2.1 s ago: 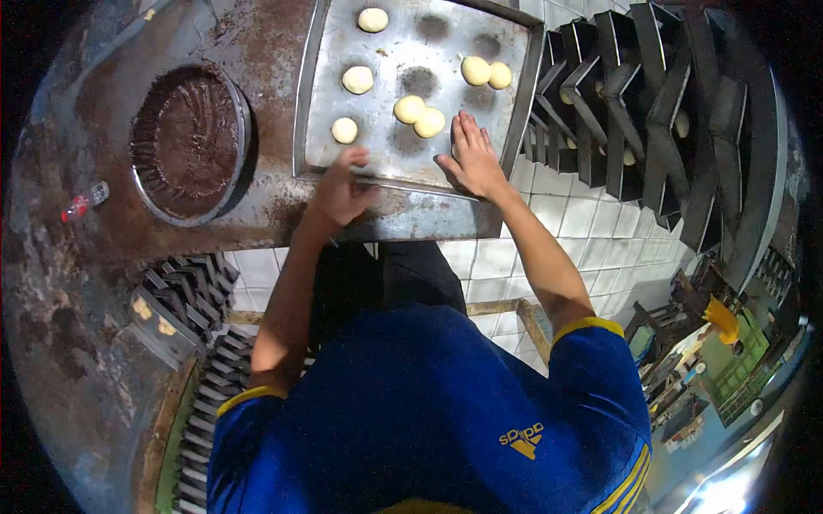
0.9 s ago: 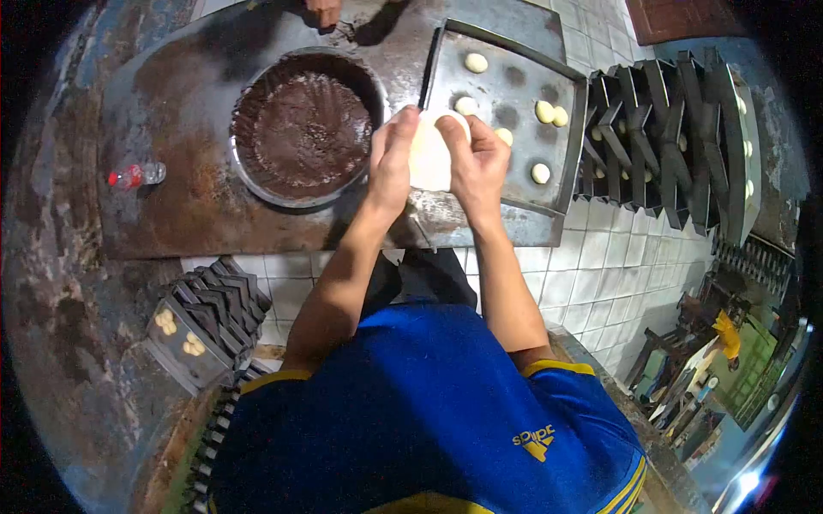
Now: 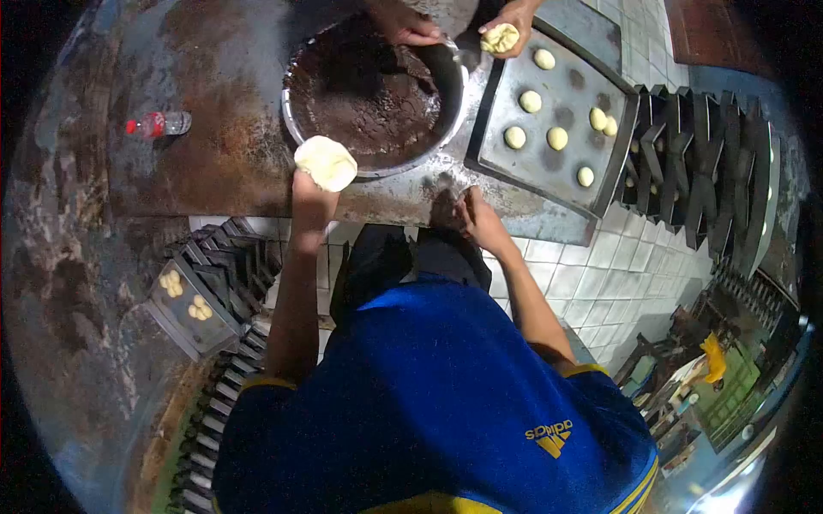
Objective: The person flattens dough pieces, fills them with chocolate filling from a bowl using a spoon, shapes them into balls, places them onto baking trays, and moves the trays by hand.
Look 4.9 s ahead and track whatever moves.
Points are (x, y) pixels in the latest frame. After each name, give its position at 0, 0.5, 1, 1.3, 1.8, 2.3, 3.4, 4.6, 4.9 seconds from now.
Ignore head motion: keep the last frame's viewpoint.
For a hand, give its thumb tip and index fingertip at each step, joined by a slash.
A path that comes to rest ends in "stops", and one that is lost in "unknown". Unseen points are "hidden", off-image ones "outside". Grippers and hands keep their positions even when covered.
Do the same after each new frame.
pale dough ball: (325, 163) (309, 183) (302, 174) (321, 153) (327, 149) (391, 170) (403, 163) (576, 179) (593, 162)
metal spoon: (457, 199) (398, 45) (404, 87) (386, 132) (377, 176) hidden hidden hidden hidden
left hand: (336, 168)/(330, 150) (314, 193)/(304, 179) (311, 179)/(303, 165) (332, 164)/(321, 148) (337, 164)/(334, 145) (404, 205)/(407, 177) (389, 206)/(381, 158) (614, 198)/(613, 159) (611, 170)/(617, 144)
right hand: (465, 202)/(473, 203) (412, 57)/(408, 47) (417, 96)/(414, 90) (409, 147)/(385, 131) (422, 217)/(393, 186) (429, 235)/(442, 176) (420, 200)/(411, 184) (618, 210)/(628, 178) (623, 173)/(623, 154)

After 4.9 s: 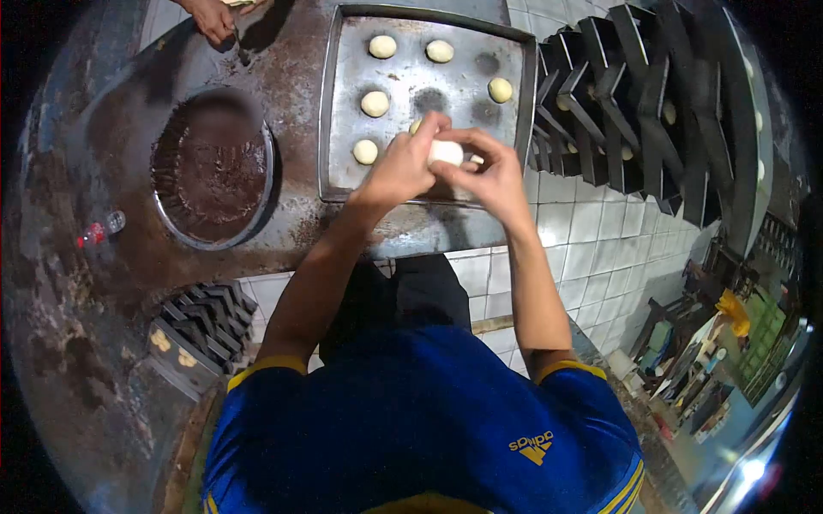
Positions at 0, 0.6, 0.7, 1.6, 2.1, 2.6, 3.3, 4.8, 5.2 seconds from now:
pale dough ball: (445, 154) (430, 108) (427, 99) stops
pale dough ball: (417, 128) (417, 128) (417, 128) (268, 226) (242, 281) (205, 258) (181, 282) (202, 294) (184, 317)
metal spoon: hidden (344, 242) (344, 242) (344, 242) (330, 248) (314, 254) (218, 143) hidden hidden
left hand: (445, 165)/(442, 126) (341, 245)/(306, 207) (337, 246)/(304, 213) (168, 245)/(213, 238) (234, 316)/(210, 279) (197, 278)/(181, 259) (178, 289)/(175, 279) (209, 328)/(210, 300) (177, 325)/(186, 305)
right hand: (438, 170)/(440, 141) (397, 103)/(417, 75) (414, 103)/(422, 79) (202, 257)/(213, 250) (159, 325)/(172, 312) (325, 263)/(323, 250) (223, 141)/(229, 135) (185, 343)/(177, 307) (174, 367)/(137, 332)

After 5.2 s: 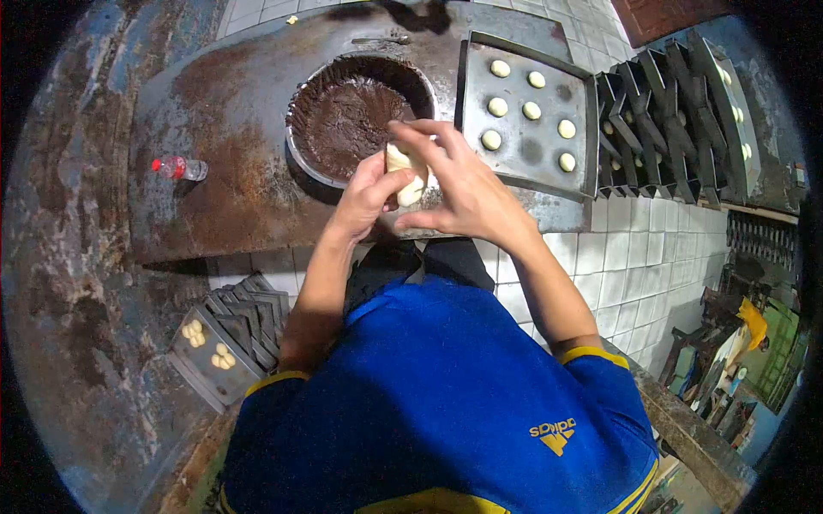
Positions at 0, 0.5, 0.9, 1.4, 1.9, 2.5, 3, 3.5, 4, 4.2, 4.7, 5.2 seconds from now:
pale dough ball: (406, 173) (403, 148) (431, 132) (533, 124) (569, 137) (557, 136) (521, 158) (545, 139) (567, 122) stops
left hand: (411, 169)/(420, 158) (413, 159)/(415, 145) (443, 124)/(428, 104) (612, 129)/(603, 104) (661, 134)/(648, 99) (580, 131)/(570, 106) (467, 209)/(449, 195) (462, 353)/(453, 354) (434, 326)/(431, 325) (427, 360)/(428, 352) (409, 361)/(407, 361) (356, 390)/(358, 387)
right hand: (405, 202)/(405, 128) (413, 169)/(410, 128) (454, 139)/(443, 129) (571, 117)/(564, 106) (643, 143)/(624, 118) (585, 128)/(579, 112) (532, 159)/(526, 132) (523, 161)/(516, 136) (568, 151)/(557, 154) (516, 191)/(509, 198) (398, 210)/(388, 209) (304, 250)/(312, 246)

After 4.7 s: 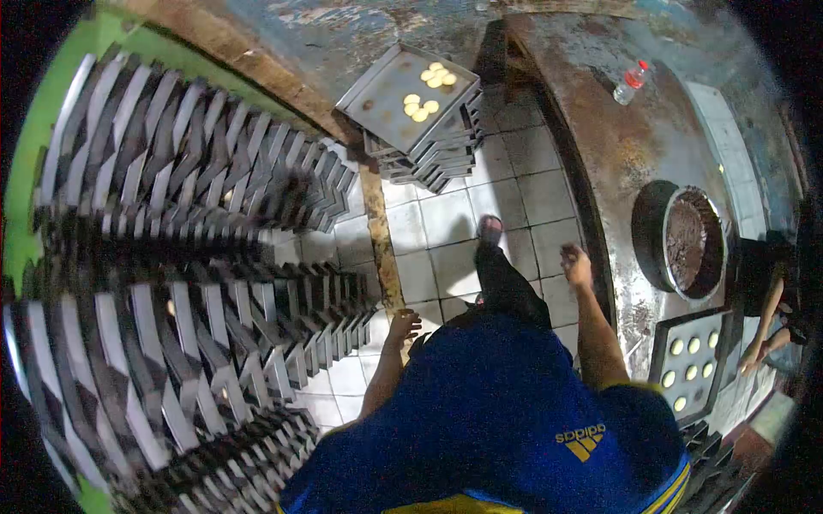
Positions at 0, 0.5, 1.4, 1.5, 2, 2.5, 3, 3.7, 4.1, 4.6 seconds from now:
stack of metal baking trays with clustered dough balls: (406, 98) (406, 98) (417, 108) (418, 112) (419, 116) (412, 106) (428, 82) (595, 135) (626, 175) (610, 157)
pale dough ball: (431, 107) (431, 107) (438, 130) (438, 135) (435, 138) (427, 134) (435, 120) (580, 188) (612, 223) (598, 218)
left hand: (418, 312)/(413, 310) (365, 264)/(365, 265) (354, 147)/(356, 154) (355, 147)/(356, 154) (365, 139)/(367, 146) (372, 125)/(373, 131) (377, 125)/(377, 127) (481, 76)/(485, 82) (574, 99)/(575, 105) (555, 86)/(558, 93)
right hand: (567, 255)/(564, 246) (503, 175)/(505, 182) (474, 121)/(477, 130) (472, 122)/(475, 131) (471, 127)/(473, 136) (468, 121)/(469, 129) (514, 139)/(511, 140) (592, 271)/(591, 267) (620, 284)/(617, 280) (607, 267)/(605, 262)

